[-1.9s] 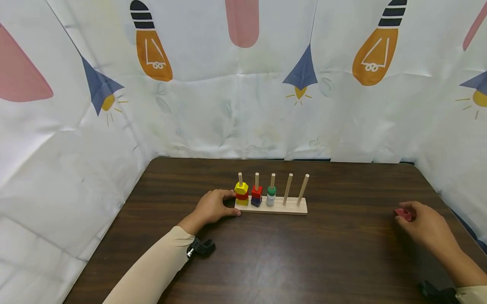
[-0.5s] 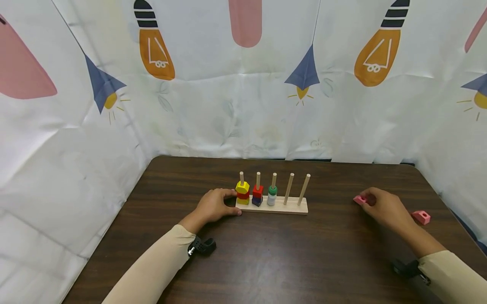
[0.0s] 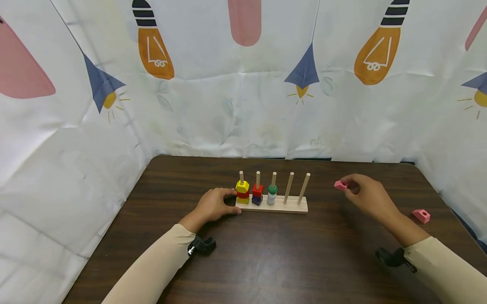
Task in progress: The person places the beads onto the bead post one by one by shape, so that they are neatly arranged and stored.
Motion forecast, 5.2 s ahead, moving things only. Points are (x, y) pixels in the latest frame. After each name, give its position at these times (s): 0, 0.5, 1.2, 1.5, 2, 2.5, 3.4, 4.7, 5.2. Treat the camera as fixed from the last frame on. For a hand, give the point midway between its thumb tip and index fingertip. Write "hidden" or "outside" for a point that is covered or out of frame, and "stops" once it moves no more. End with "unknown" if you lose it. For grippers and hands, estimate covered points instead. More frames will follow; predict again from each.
pink trapezoid bead: (341, 186) (333, 176) (318, 168) (310, 167) (298, 170) (293, 171) (288, 185) (285, 201) (285, 202)
right hand: (339, 189) (330, 179) (315, 170) (307, 170) (294, 172) (288, 174) (287, 183) (284, 203) (301, 202)

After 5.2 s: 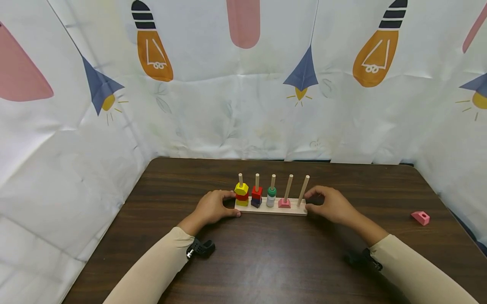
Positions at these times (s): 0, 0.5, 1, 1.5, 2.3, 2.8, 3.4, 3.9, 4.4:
pink trapezoid bead: (421, 218) (421, 218) (421, 218) (421, 218) (413, 215) (378, 204) (351, 186) (337, 177) (325, 174)
right hand: (300, 204) (342, 202) (384, 203) (418, 209) (413, 216) (376, 205) (349, 188) (335, 179) (321, 176)

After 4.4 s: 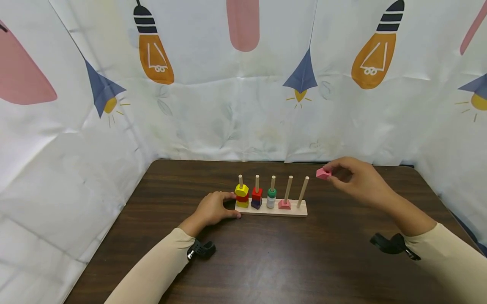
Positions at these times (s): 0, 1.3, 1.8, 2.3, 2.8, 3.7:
pink trapezoid bead: (323, 174) (293, 175) (289, 179) (287, 189) (285, 198) (285, 200)
right hand: (320, 177) (288, 178) (285, 182) (287, 188) (284, 200) (284, 200)

